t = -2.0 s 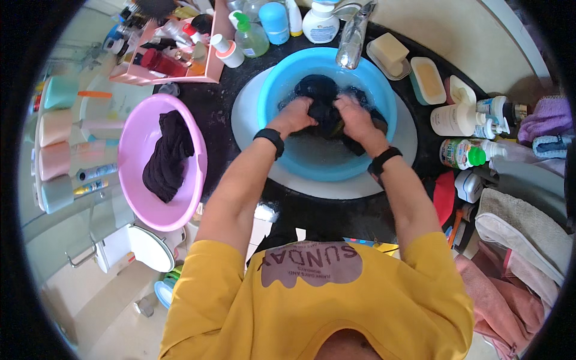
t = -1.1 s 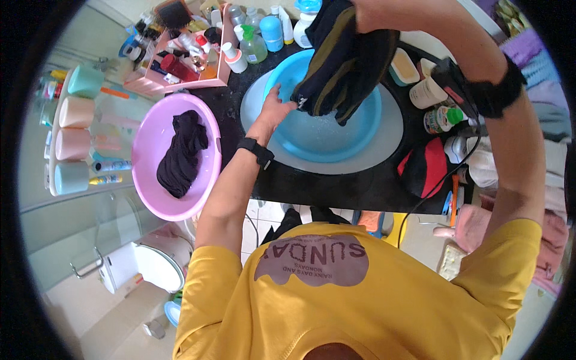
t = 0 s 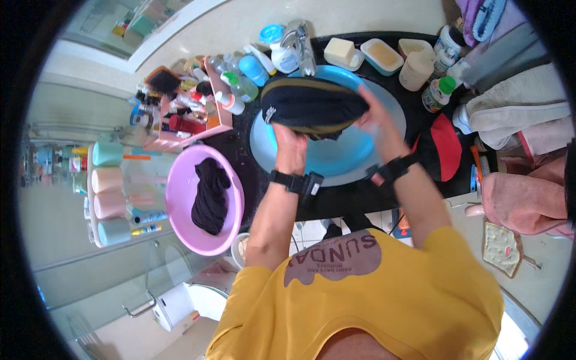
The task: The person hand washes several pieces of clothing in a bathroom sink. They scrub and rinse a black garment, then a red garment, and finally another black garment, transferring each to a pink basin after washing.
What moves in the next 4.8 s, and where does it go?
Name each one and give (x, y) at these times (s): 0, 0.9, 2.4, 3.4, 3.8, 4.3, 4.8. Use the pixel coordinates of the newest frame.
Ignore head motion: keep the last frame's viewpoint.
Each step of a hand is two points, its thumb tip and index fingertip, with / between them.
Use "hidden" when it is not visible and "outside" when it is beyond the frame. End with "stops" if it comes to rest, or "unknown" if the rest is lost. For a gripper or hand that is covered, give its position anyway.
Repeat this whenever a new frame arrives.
black garment with olive stripes: (313, 106) (318, 113) (331, 125) (303, 124) (357, 148) (325, 139) (336, 137)
left hand: (276, 100)/(287, 91) (307, 147)/(306, 138) (356, 154)/(361, 142) (261, 109)/(264, 86) (349, 151)/(348, 136) (370, 163)/(365, 149) (385, 170)/(373, 157)
right hand: (355, 86)/(346, 88) (351, 75)/(332, 76) (311, 104)/(312, 114) (326, 109)/(306, 118) (324, 123)/(308, 127) (312, 138)/(296, 134) (298, 134)/(314, 138)

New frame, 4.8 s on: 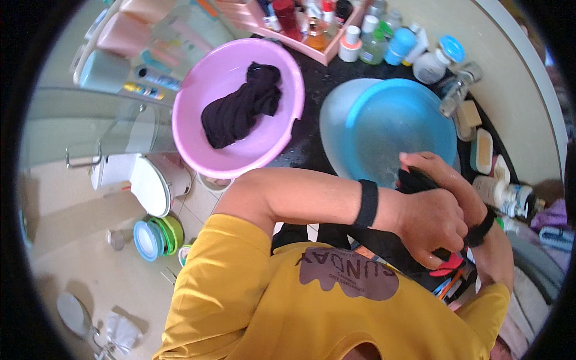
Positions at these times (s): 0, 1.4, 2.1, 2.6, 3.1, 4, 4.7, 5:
black garment with olive stripes: (418, 184) (263, 91) (254, 83) (256, 90) stops
red and black garment: (448, 265) (448, 265) (454, 252) (432, 189) (414, 150) (431, 147) (413, 137) (403, 130)
pink plastic basin: (238, 108) (238, 108) (238, 108) (241, 112) (253, 111) stops
left hand: (435, 260)/(439, 244) (265, 109)/(253, 68) (236, 101)/(221, 67) (266, 161)/(260, 150) (331, 159)/(337, 124) (395, 121)/(402, 134) (382, 129)/(373, 103) (375, 152)/(384, 124)
right hand: (401, 154)/(406, 169) (296, 140)/(304, 124) (430, 246)/(454, 248) (436, 180)/(438, 175) (385, 159)/(400, 134) (424, 125)/(432, 115) (393, 151)/(422, 130) (381, 154)/(402, 135)

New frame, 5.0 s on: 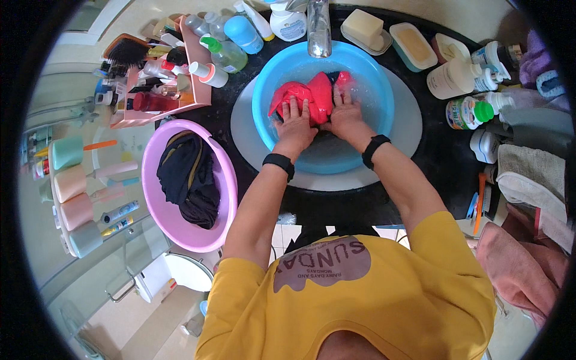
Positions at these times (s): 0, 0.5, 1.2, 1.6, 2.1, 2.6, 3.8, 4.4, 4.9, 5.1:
red and black garment: (311, 99) (313, 107) (313, 99) (313, 112) (317, 127) (312, 125) (320, 108) (304, 110) (316, 116) (302, 124)
left hand: (316, 131)/(305, 100) (287, 104)/(280, 101) (297, 104)/(301, 98) (272, 96)/(287, 94) (296, 99)/(305, 94) (271, 96)/(297, 94) (294, 92)/(316, 91) (279, 107)/(301, 100) (268, 105)/(287, 103) (262, 110)/(292, 106)
right hand: (323, 127)/(330, 95) (333, 83)/(348, 71) (311, 113)/(306, 106) (332, 82)/(342, 70) (291, 95)/(301, 95) (291, 102)/(295, 99) (319, 86)/(327, 85) (279, 135)/(288, 124) (317, 80)/(346, 58) (293, 104)/(298, 96)

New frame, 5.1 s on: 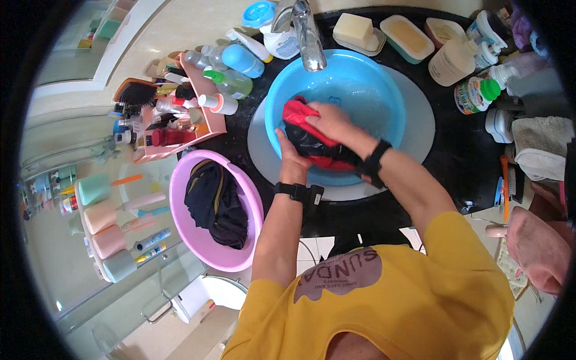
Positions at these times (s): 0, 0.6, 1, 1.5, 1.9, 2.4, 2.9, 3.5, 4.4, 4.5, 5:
red and black garment: (315, 138) (335, 129) (321, 138) (334, 121) (316, 135) (336, 119) (315, 136) (319, 128) (320, 140) (319, 142) (330, 131)
left hand: (276, 129)/(305, 121) (293, 119)/(290, 118) (297, 118)/(311, 119) (285, 123)/(292, 127) (289, 121)/(312, 116) (286, 117)/(290, 120) (305, 122)/(318, 117) (285, 130)/(315, 125) (293, 134)/(322, 127) (293, 132)/(318, 123) (296, 121)/(310, 118)
right hand: (304, 119)/(309, 110) (343, 113)/(355, 95) (295, 141)/(302, 131) (333, 90)/(344, 64) (304, 149)/(307, 143) (337, 83)/(348, 71) (295, 134)/(306, 126) (314, 110)/(317, 96) (307, 118)/(315, 119) (299, 121)/(308, 122) (353, 112)/(353, 109)

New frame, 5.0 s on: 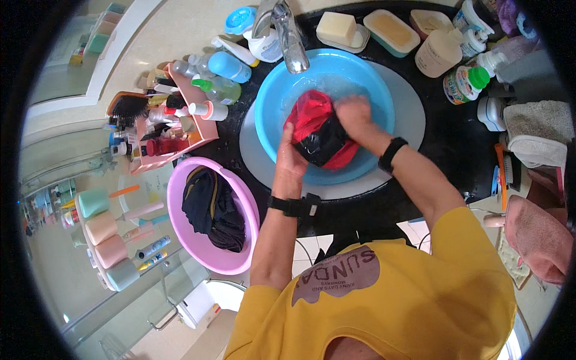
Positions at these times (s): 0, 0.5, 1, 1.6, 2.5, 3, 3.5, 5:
red and black garment: (320, 130) (313, 144) (323, 126) (323, 137) (293, 118) (315, 115) (299, 129) (295, 133)
left hand: (286, 123)/(300, 119) (273, 130)/(296, 122) (285, 121)/(291, 119) (291, 118)/(302, 113) (297, 119)/(313, 113) (300, 137)/(281, 129) (277, 127)/(278, 121) (247, 119)/(268, 106)
right hand: (343, 110)/(342, 107) (290, 142)/(297, 133) (335, 95)/(339, 84) (294, 118)/(305, 117) (287, 131)/(301, 120) (336, 98)/(337, 97) (322, 116)/(313, 94) (320, 123)/(321, 112)

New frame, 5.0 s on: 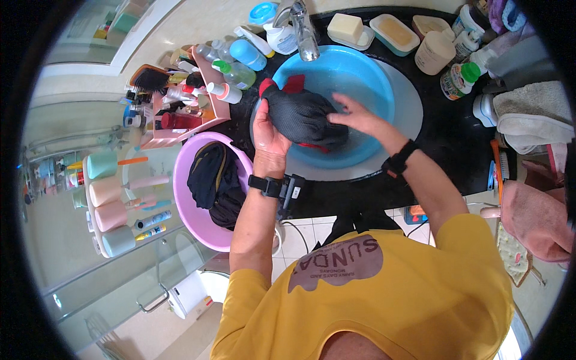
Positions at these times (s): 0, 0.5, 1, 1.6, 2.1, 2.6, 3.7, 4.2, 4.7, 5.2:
red and black garment: (302, 115) (319, 114) (331, 120) (335, 120) (338, 118) (330, 117) (341, 131) (327, 120) (312, 113) (316, 119)
left hand: (261, 98)/(280, 89) (263, 112)/(262, 112) (309, 125)/(295, 121) (314, 113)/(302, 108) (297, 106)/(311, 104) (286, 109)/(301, 107) (296, 121)/(312, 115) (292, 122)/(313, 121) (304, 119)/(319, 112) (283, 127)/(314, 126)
right hand: (326, 110)/(327, 102) (341, 75)/(334, 85) (332, 90)/(338, 71) (336, 100)/(339, 75) (307, 119)/(312, 108) (320, 96)/(328, 78) (299, 127)/(306, 122) (335, 98)/(345, 84) (305, 105)/(311, 92) (312, 100)/(313, 87)

